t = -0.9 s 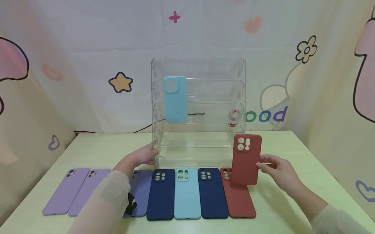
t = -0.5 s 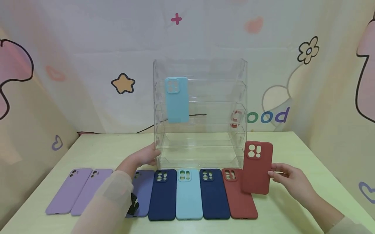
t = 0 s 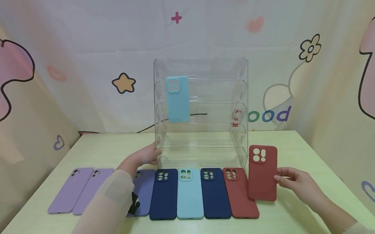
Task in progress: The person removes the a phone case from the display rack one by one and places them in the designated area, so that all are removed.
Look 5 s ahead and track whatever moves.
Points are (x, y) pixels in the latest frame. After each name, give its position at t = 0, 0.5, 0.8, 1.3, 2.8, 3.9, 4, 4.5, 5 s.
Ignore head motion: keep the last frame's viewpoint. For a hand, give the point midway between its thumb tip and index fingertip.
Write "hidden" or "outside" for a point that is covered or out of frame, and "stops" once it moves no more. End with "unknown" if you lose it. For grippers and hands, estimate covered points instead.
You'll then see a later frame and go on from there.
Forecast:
red phone case: (262, 173) (265, 179) (266, 183) (264, 191) (261, 197) stops
light blue phone case: (178, 99) (178, 99) (178, 99) (178, 99) (178, 99) (178, 99) (178, 99) (176, 100) (183, 89)
right hand: (270, 170) (273, 175) (274, 178) (272, 184) (237, 150) (198, 106) (196, 105) (188, 105) (194, 98)

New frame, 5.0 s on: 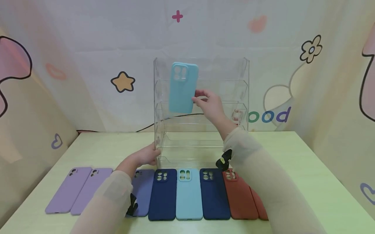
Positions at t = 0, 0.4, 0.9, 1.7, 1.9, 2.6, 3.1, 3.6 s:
light blue phone case: (183, 88) (191, 93) (205, 112) (237, 137) (244, 146) (270, 161) (284, 171) (296, 181)
right hand: (194, 98) (202, 102) (215, 119) (246, 142) (253, 149) (277, 164) (292, 171) (304, 179)

